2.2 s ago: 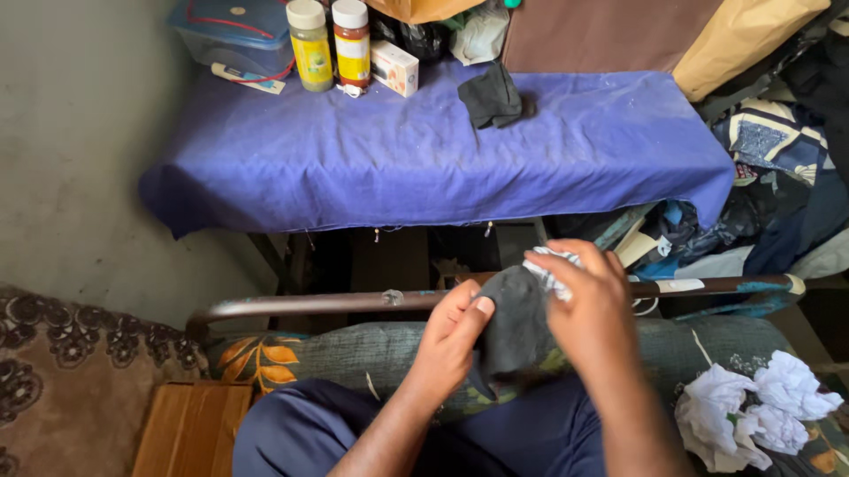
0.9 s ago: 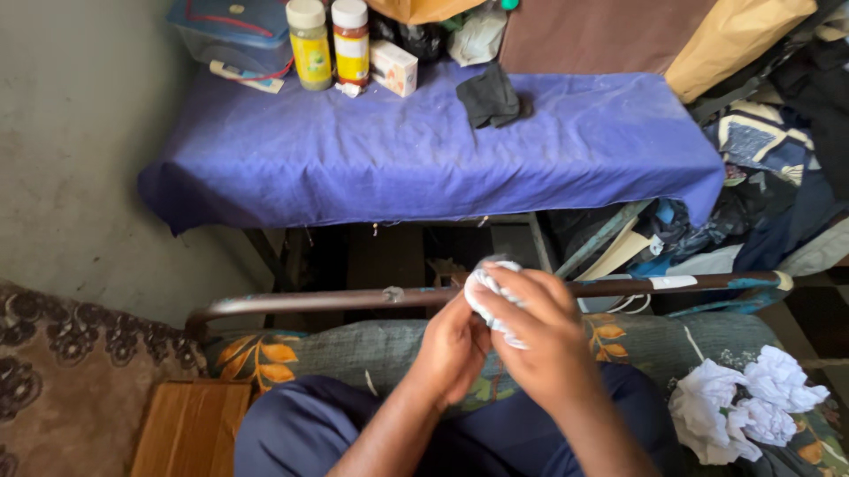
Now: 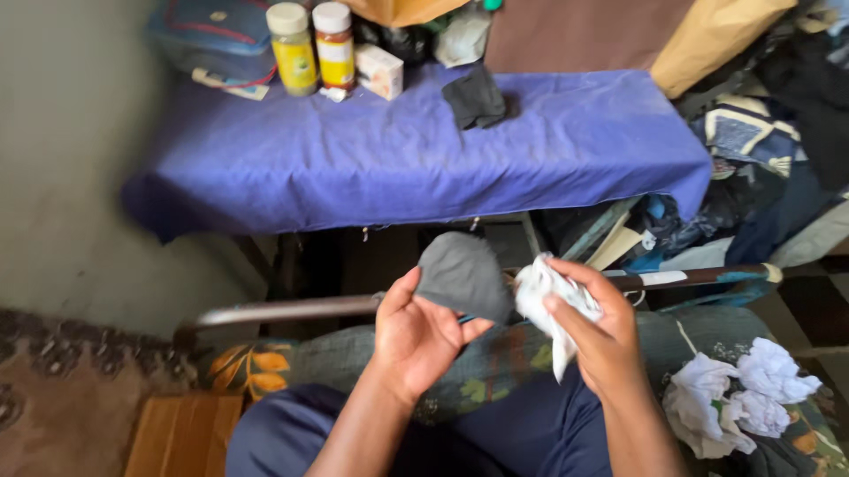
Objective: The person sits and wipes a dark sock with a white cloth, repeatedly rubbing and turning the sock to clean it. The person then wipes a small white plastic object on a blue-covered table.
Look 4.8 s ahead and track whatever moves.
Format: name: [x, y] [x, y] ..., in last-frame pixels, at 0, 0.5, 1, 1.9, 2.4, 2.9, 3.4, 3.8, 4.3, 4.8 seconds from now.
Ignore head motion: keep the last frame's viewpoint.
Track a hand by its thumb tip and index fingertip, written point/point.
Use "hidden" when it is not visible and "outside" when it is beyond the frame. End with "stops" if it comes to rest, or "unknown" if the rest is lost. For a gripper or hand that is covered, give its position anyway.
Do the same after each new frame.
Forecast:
dark gray sock: [463, 276] [469, 304] [468, 287] [470, 270] [476, 302] [483, 297] [505, 281] [501, 286] [502, 296] [501, 299]
white cloth with stripes: [552, 303] [521, 359] [504, 331] [481, 310] [568, 322] [533, 348] [544, 338] [540, 337] [542, 343] [583, 308]
left hand: [419, 267]/[467, 254] [429, 275]/[473, 275] [439, 278]/[480, 268] [433, 273]/[485, 272] [461, 282]/[480, 270] [478, 299]/[489, 294] [491, 304]/[482, 298] [474, 294]/[471, 291] [489, 305]/[487, 301] [455, 282]/[449, 292]
right hand: [553, 307]/[554, 267] [521, 355]/[512, 327] [509, 320]/[502, 292] [484, 323]/[471, 296] [549, 312]/[551, 293] [506, 326]/[514, 331] [541, 290]/[538, 293] [526, 299]/[530, 311] [531, 299]/[532, 309] [568, 286]/[576, 287]

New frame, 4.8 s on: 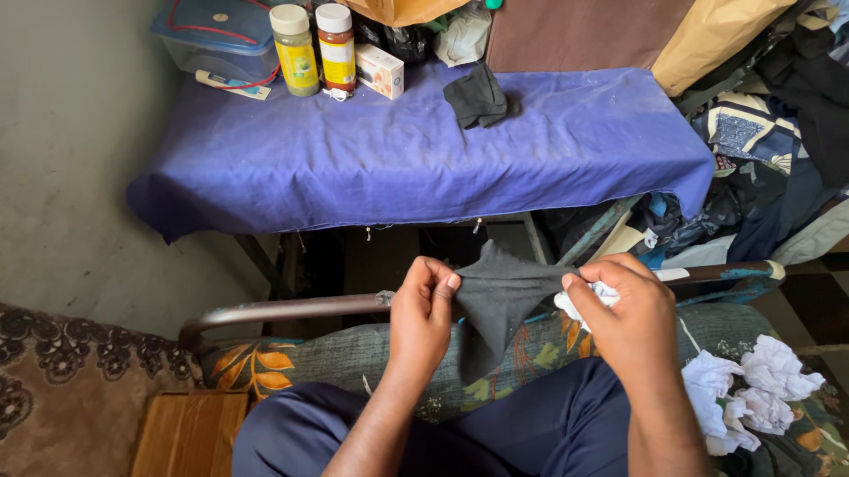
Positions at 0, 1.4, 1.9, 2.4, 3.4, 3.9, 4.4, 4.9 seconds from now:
dark gray sock: [501, 294] [501, 300] [465, 310] [464, 306] [495, 307] [488, 308] [460, 269] [495, 300]
white cloth with stripes: [584, 302] [542, 352] [523, 356] [517, 364] [563, 334] [567, 319] [486, 305] [552, 278]
left hand: [455, 277]/[449, 287] [486, 293]/[483, 302] [444, 269]/[442, 276] [441, 268]/[434, 262] [485, 314]/[504, 307] [495, 307]/[511, 296] [507, 344]/[516, 306] [506, 350]/[520, 312]
right hand: [569, 280]/[577, 281] [532, 298]/[533, 303] [511, 312]/[501, 320] [498, 320]/[506, 332] [534, 301]/[541, 311] [558, 295]/[557, 295] [512, 326]/[505, 290] [552, 300]/[540, 268]

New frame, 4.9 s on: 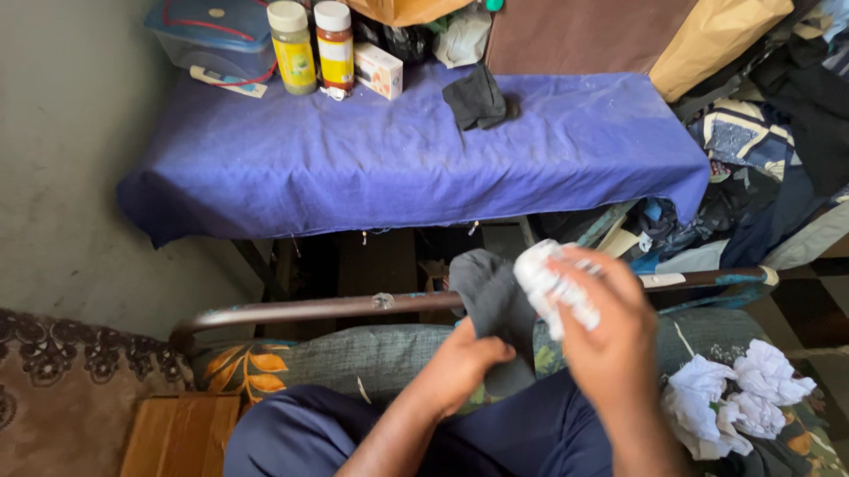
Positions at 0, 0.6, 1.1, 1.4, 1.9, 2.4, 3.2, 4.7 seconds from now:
dark gray sock: [495, 305] [481, 284] [474, 290] [467, 299] [510, 319] [514, 320] [479, 309] [457, 308]
white cloth with stripes: [553, 284] [503, 334] [482, 355] [553, 326] [565, 288] [598, 303] [589, 343] [588, 397]
left hand: [506, 356]/[520, 317] [453, 285]/[517, 288] [445, 284]/[513, 284] [442, 281]/[502, 277] [516, 341]/[532, 344] [522, 345]/[545, 326] [459, 293]/[509, 272] [401, 270]/[406, 280]
right hand: [553, 305]/[541, 273] [516, 361]/[493, 328] [506, 385]/[480, 355] [564, 358]/[543, 327] [559, 306]/[545, 271] [594, 314]/[584, 275] [603, 348]/[587, 326] [589, 350]/[576, 342]

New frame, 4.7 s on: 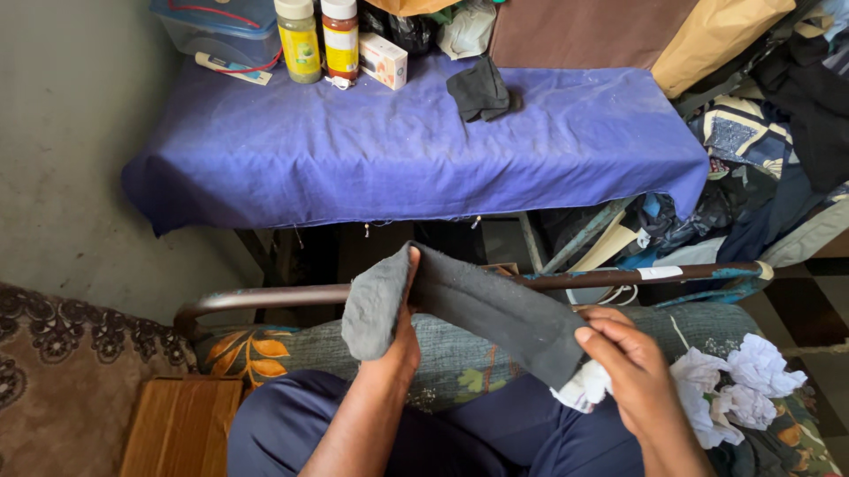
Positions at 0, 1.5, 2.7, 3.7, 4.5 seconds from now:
dark gray sock: [458, 294] [467, 269] [560, 325] [786, 460] outside
white cloth with stripes: [584, 384] [521, 282] [585, 348] [596, 392] [790, 392]
left hand: [404, 254]/[407, 265] [457, 276]/[504, 269] [563, 343]/[553, 285] [634, 384]/[635, 332] [834, 418]/[832, 345]
right hand: [586, 338]/[573, 331] [544, 329]/[541, 289] [592, 363]/[603, 310] [715, 391]/[732, 378] outside

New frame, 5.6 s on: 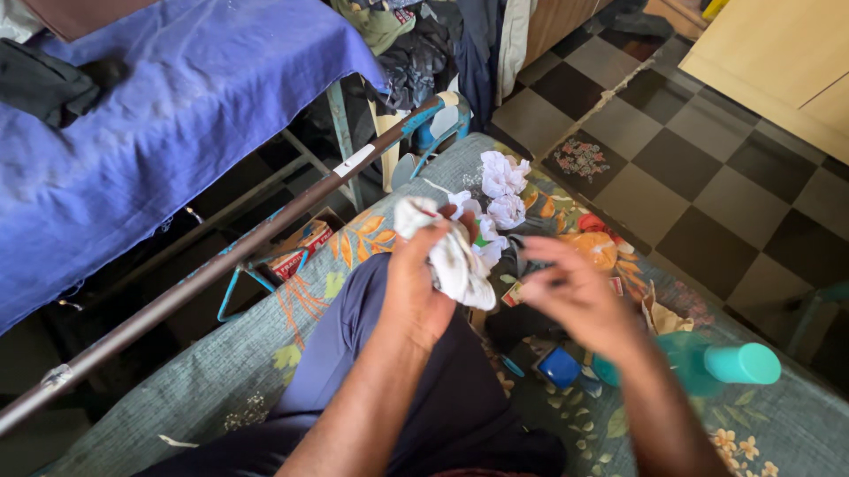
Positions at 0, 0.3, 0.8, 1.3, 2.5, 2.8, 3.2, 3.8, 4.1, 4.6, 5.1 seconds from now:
white cloth with stripes: [448, 254] [426, 251] [231, 241] outside [81, 278] [114, 284] [57, 321] [105, 338] [73, 335] [0, 363] [48, 299]
dark gray sock: [44, 83] [44, 83] [44, 83] [44, 83] outside outside outside [83, 242] [107, 238] [106, 259] outside
left hand: [446, 230]/[439, 213] [406, 216]/[405, 206] [169, 218]/[198, 191] outside [26, 248]/[71, 251] [58, 242]/[112, 237] outside/[26, 233] [51, 292]/[58, 233] outside/[22, 252] outside outside
right hand: [527, 295]/[526, 249] [440, 282]/[439, 240] [253, 269]/[241, 249] [76, 111]/[84, 109] outside outside [33, 358]/[22, 332] [100, 246]/[98, 220] [242, 178]/[232, 150] [295, 190]/[282, 179] [146, 297]/[138, 254]

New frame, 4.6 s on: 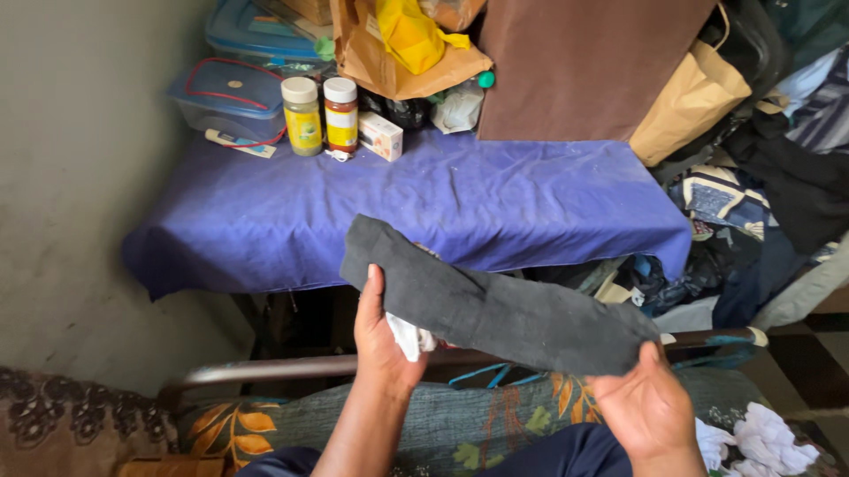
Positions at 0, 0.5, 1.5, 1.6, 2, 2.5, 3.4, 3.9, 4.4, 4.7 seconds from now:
white cloth with stripes: [411, 337] [456, 313] [549, 381] [579, 361] [483, 314] [511, 317] [560, 319] [543, 289] [577, 327] [530, 405]
dark gray sock: [497, 309] [426, 268] [437, 274] [438, 277] [508, 267] [501, 264] [489, 297] [494, 313] [482, 298] [500, 311]
left hand: [370, 267]/[404, 249] [404, 276]/[429, 267] [428, 279]/[445, 258] [432, 278]/[446, 258] [482, 314]/[490, 275] [476, 315]/[493, 284] [459, 294]/[487, 263] [463, 302]/[498, 274] [433, 288]/[474, 268] [454, 305]/[494, 277]
right hand: [640, 337]/[633, 322] [522, 356]/[531, 322] [559, 398]/[568, 363] [581, 377]/[597, 327] [489, 326]/[504, 282] [530, 307]/[531, 274] [576, 295]/[588, 266] [542, 287]/[551, 263] [574, 321]/[605, 281] [527, 403]/[512, 355]

